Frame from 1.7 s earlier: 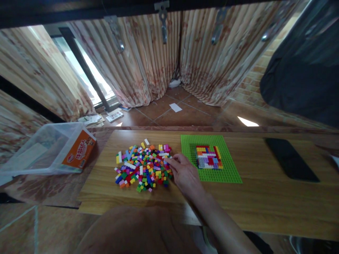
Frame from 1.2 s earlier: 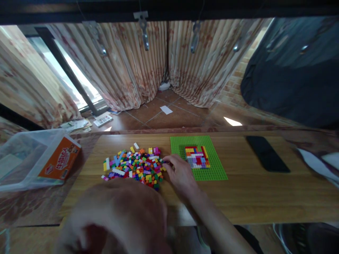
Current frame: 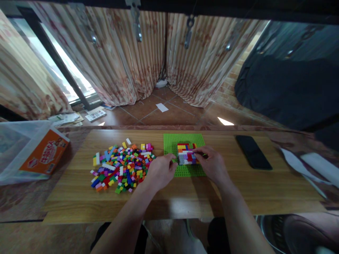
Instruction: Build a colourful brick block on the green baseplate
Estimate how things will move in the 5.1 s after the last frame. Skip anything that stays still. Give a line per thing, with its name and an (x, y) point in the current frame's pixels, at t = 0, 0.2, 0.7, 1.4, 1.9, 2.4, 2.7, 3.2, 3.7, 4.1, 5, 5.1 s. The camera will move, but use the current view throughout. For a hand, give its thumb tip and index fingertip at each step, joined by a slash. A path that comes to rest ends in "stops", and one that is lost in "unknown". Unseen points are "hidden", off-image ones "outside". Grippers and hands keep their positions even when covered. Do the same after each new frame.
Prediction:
left hand: (175, 163)/(177, 161) (175, 163)/(177, 161) (175, 163)/(176, 161) (175, 163)/(176, 160) (174, 163)/(176, 161) (174, 163)/(176, 161) (174, 163)/(176, 161) (162, 152)/(166, 151) (127, 141)/(132, 138) (126, 141)/(131, 139) (111, 137)/(115, 134) (111, 137)/(115, 134)
right hand: (196, 153)/(192, 153) (195, 153)/(192, 153) (194, 153)/(192, 153) (196, 153)/(192, 154) (198, 151)/(196, 150) (195, 152)/(196, 152) (194, 151)/(195, 152) (201, 145)/(201, 147) (159, 172)/(156, 170) (150, 171)/(147, 170) (155, 164)/(154, 163) (157, 163)/(156, 162)

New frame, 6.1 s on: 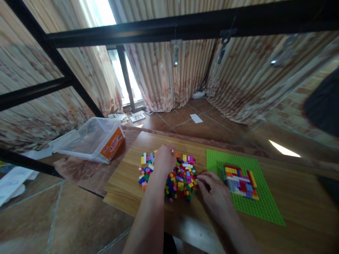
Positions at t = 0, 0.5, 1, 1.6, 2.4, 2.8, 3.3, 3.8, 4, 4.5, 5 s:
small orange brick: hidden hidden (217, 171) (264, 191) (259, 189) (257, 188) (256, 187) (257, 190) stops
left hand: (172, 153)/(176, 149) (175, 153)/(176, 154) (219, 177)/(216, 176) (230, 183)/(225, 179) (231, 186)/(230, 186) (231, 187)/(231, 187) (231, 188)/(231, 190) (229, 186)/(230, 187) (230, 179)/(234, 181) (229, 170)/(233, 174) (221, 166)/(225, 171)
right hand: (200, 181)/(196, 181) (203, 180)/(198, 181) (217, 181)/(214, 168) (261, 193)/(256, 187) (262, 191)/(258, 182) (260, 183)/(254, 183) (254, 182)/(251, 182) (282, 180)/(264, 183) (284, 181)/(268, 180) (223, 197)/(218, 194) (186, 220)/(181, 215)

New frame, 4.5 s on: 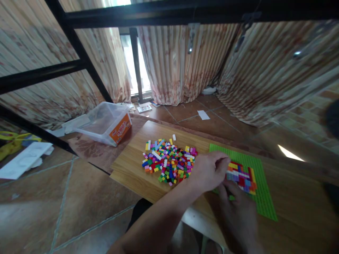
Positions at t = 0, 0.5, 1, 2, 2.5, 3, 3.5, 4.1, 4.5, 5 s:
white brick: (174, 137) (174, 137) (174, 137) (199, 155) (222, 171) (244, 183) (253, 186) stops
left hand: (229, 161)/(232, 166) (221, 157)/(225, 162) (194, 145)/(198, 146) (175, 139)/(179, 137) (227, 170)/(227, 165) (235, 175)/(235, 174) (227, 173)/(228, 174) (231, 177)/(229, 177) (231, 177)/(229, 177) (207, 144)/(207, 145)
right hand: (219, 185)/(214, 183) (181, 200)/(177, 197) (188, 183)/(185, 177) (204, 185)/(197, 181) (231, 180)/(226, 169) (258, 187)/(251, 185) (260, 187)/(256, 186) (252, 183)/(254, 186) (269, 185)/(266, 189) (272, 180)/(269, 184)

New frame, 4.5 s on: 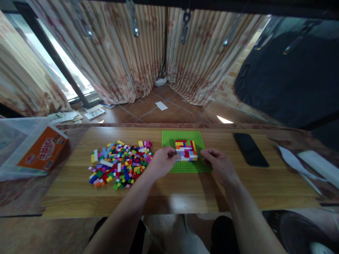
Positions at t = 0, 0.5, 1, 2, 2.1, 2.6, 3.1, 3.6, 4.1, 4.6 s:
left hand: (178, 157)/(178, 157) (150, 136)/(152, 137) (137, 134)/(140, 134) (113, 165)/(107, 160) (112, 163)/(105, 157) (131, 149)/(130, 155) (116, 148)/(117, 155) (87, 147)/(93, 146) (78, 146)/(86, 147) (86, 148)/(95, 151)
right hand: (201, 152)/(202, 155) (201, 148)/(201, 152) (183, 156)/(184, 158) (157, 175)/(157, 181) (149, 184)/(150, 190) (155, 179)/(154, 185) (127, 183)/(123, 178) (139, 171)/(136, 169) (112, 153)/(108, 151) (116, 158)/(112, 155)

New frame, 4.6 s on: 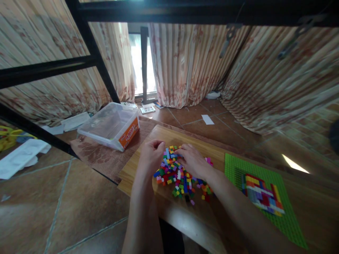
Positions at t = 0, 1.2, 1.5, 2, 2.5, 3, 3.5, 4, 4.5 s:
long light blue brick: hidden (230, 177) (235, 176) (235, 180) (229, 179) (250, 189) (284, 210) (265, 203) (271, 205)
left hand: (166, 144)/(168, 148) (221, 171)/(217, 174) (240, 180)/(232, 185) (237, 180)/(233, 185) (217, 175)/(211, 181) (199, 169)/(193, 172) (245, 187)/(244, 187) (253, 195)/(250, 191) (263, 199)/(245, 182)
right hand: (177, 160)/(174, 156) (234, 183)/(232, 180) (241, 182)/(238, 179) (242, 185)/(238, 178) (232, 184)/(230, 178) (257, 197)/(253, 189) (298, 220)/(286, 209) (279, 212)/(272, 204) (287, 213)/(281, 207)

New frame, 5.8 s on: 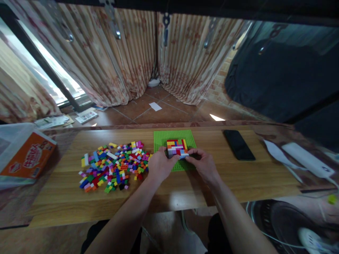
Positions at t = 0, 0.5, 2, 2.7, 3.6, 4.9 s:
wide orange brick: (124, 167) hidden hidden (126, 160) (132, 162) hidden
left hand: (178, 155)/(167, 151) (158, 139)/(159, 144) (61, 140)/(66, 139) (65, 139)/(69, 139) (77, 138)/(79, 138) (68, 140)/(72, 140)
right hand: (185, 156)/(188, 154) (195, 146)/(196, 147) (125, 171)/(124, 168) (128, 159)/(128, 160) (137, 160)/(133, 161) (134, 155)/(133, 153)

